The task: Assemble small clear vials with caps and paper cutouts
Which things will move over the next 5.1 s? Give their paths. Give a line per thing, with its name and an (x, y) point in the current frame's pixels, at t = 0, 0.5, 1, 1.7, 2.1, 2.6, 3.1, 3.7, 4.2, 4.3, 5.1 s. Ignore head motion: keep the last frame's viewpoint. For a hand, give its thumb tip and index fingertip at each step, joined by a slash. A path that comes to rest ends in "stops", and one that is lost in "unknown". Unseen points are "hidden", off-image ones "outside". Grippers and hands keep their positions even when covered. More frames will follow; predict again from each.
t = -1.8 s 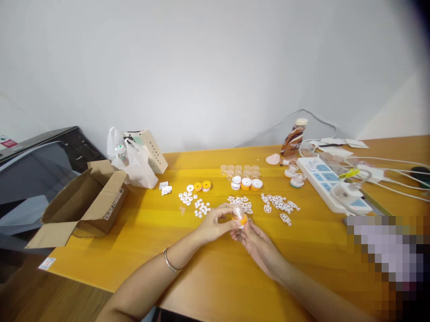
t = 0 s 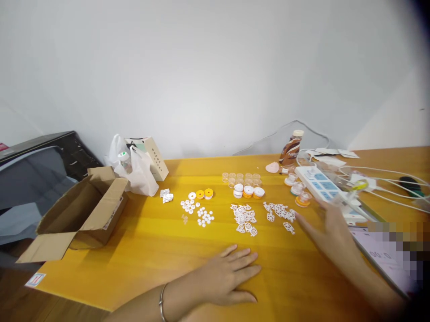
white gear disc: hidden hidden hidden (181, 200) (200, 220) (238, 258) (238, 258) hidden hidden hidden hidden
orange round base: (200, 194) (200, 194) (200, 194) (200, 194) (200, 194) (200, 194) (200, 193) (237, 254) (240, 253) (241, 251) (243, 250)
left hand: (256, 306)/(263, 266) (243, 302)/(250, 265) (246, 303)/(252, 264) (183, 200)/(185, 200) (225, 237)/(227, 238) (217, 216)/(217, 209) (203, 195)/(200, 192) (242, 268)/(242, 251) (244, 264)/(245, 246) (244, 262)/(245, 242) (211, 223)/(214, 217)
right hand: (298, 215)/(315, 197) (266, 300)/(248, 265) (263, 293)/(248, 263) (266, 296)/(248, 269) (266, 296)/(248, 268) (266, 296)/(249, 268) (266, 296)/(248, 269) (265, 295)/(248, 268) (262, 285)/(248, 261) (259, 270)/(249, 252) (249, 255)/(242, 246)

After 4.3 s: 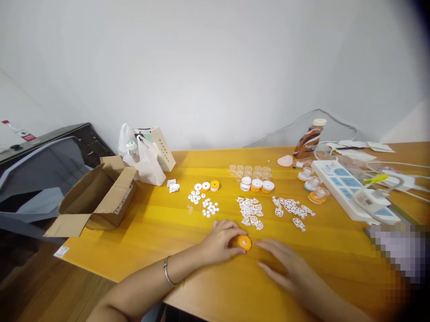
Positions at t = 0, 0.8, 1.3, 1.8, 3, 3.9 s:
tiny clear pin: hidden hidden hidden (188, 204) (244, 234) (246, 242)
left hand: (247, 253)/(248, 235) (215, 214)/(218, 209) (187, 204)/(189, 204) (188, 205)/(188, 206) (245, 232)/(244, 233) (246, 243)/(248, 243)
right hand: (262, 262)/(252, 245) (252, 247)/(245, 238) (252, 250)/(245, 237) (254, 249)/(245, 237) (245, 235)/(245, 241) (252, 248)/(247, 236)

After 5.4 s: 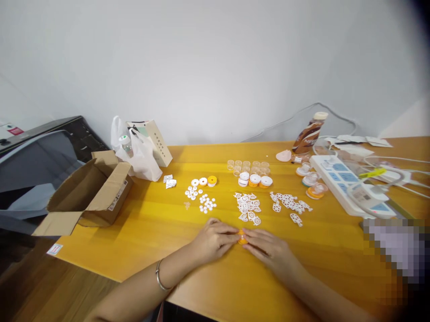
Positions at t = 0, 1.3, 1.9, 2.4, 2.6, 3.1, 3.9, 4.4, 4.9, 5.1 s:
left hand: (235, 242)/(243, 239) (209, 205)/(212, 202) (215, 209)/(216, 209) (216, 210)/(217, 213) (232, 231)/(234, 230) (237, 234)/(238, 232) (239, 241)/(240, 238) (242, 238)/(243, 237) (242, 236)/(243, 235) (235, 227)/(238, 222)
right hand: (248, 243)/(240, 240) (244, 244)/(240, 234) (244, 242)/(239, 235) (245, 241)/(239, 234) (244, 242)/(239, 234) (243, 242)/(239, 233) (243, 243)/(238, 233) (243, 243)/(240, 234) (241, 243)/(238, 228) (242, 240)/(239, 226)

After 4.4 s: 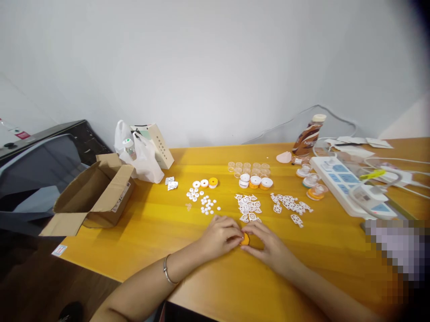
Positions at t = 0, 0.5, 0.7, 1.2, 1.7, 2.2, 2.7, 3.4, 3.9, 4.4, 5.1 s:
orange round base: (244, 239) (244, 235) (243, 234) (246, 230) (250, 228) (250, 233) (249, 233) (247, 233) (246, 232) (251, 227) (260, 227)
small white gear: (242, 235) (242, 233) (242, 229) (246, 225) (250, 223) (249, 228) (249, 228) (247, 228) (245, 228) (251, 222) hidden
small white gear: hidden hidden hidden hidden (223, 209) (248, 235) (249, 237) (245, 236) (246, 237) (250, 231) hidden
left hand: (243, 239)/(244, 238) (243, 237)/(244, 236) (235, 228)/(238, 223) (210, 203)/(210, 203) (220, 211)/(224, 211) (241, 242)/(252, 239) (236, 232)/(243, 227) (249, 236)/(240, 234) (248, 233)/(240, 233) (239, 205)/(238, 207) (260, 230)/(256, 228)
right hand: (244, 244)/(241, 235) (242, 243)/(239, 229) (243, 240)/(240, 227) (246, 237)/(244, 224) (250, 237)/(249, 222) (250, 244)/(247, 226) (250, 242)/(248, 226) (247, 241)/(244, 227) (246, 241)/(244, 226) (251, 234)/(250, 219) (260, 234)/(260, 222)

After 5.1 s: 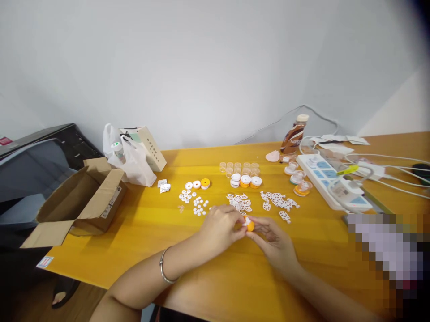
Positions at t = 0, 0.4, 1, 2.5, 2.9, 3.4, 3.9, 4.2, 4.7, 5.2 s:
white round cap: (235, 177) (235, 177) (235, 177) (236, 177) (236, 177) (230, 193) (234, 212) (237, 215) (240, 225) (240, 231)
left hand: (249, 228)/(245, 226) (250, 227)/(247, 226) (252, 227)/(248, 226) (236, 179)/(237, 179) (238, 178)/(237, 180) (228, 191)/(227, 193) (231, 211)/(236, 204) (238, 222)/(241, 207) (243, 235)/(247, 218) (240, 240)/(250, 225)
right hand: (248, 232)/(249, 220) (248, 233)/(249, 223) (250, 232)/(253, 220) (246, 229)/(249, 216) (246, 230)/(247, 217) (246, 229)/(246, 214) (246, 227)/(245, 210) (245, 228)/(243, 211) (244, 234)/(243, 221) (242, 238)/(242, 228)

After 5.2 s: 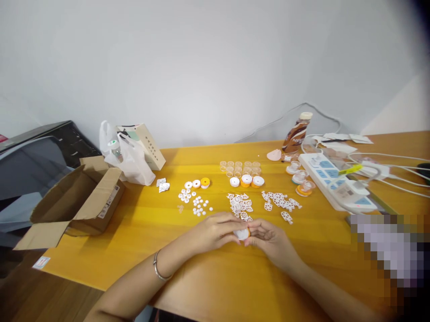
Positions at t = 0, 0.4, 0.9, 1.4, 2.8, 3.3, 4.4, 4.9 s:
white round cap: (242, 233) (240, 232) (235, 240) (237, 244) stops
white patterned cutout: hidden hidden hidden hidden (237, 218) (236, 219) (232, 212) (227, 208)
white patterned cutout: hidden hidden hidden hidden (253, 217) (243, 218) stops
left hand: (242, 242)/(252, 226) (241, 241)/(252, 226) (238, 250)/(243, 233) (239, 259)/(243, 232) (232, 226)/(236, 221) (235, 223)/(238, 224) (231, 211)/(232, 214) (226, 207)/(226, 207)
right hand: (243, 240)/(244, 229) (242, 237)/(242, 228) (238, 244)/(238, 240) (239, 244)/(239, 238) (252, 208)/(252, 216) (245, 215)/(247, 210) (247, 214)/(251, 214) (246, 215)/(247, 215)

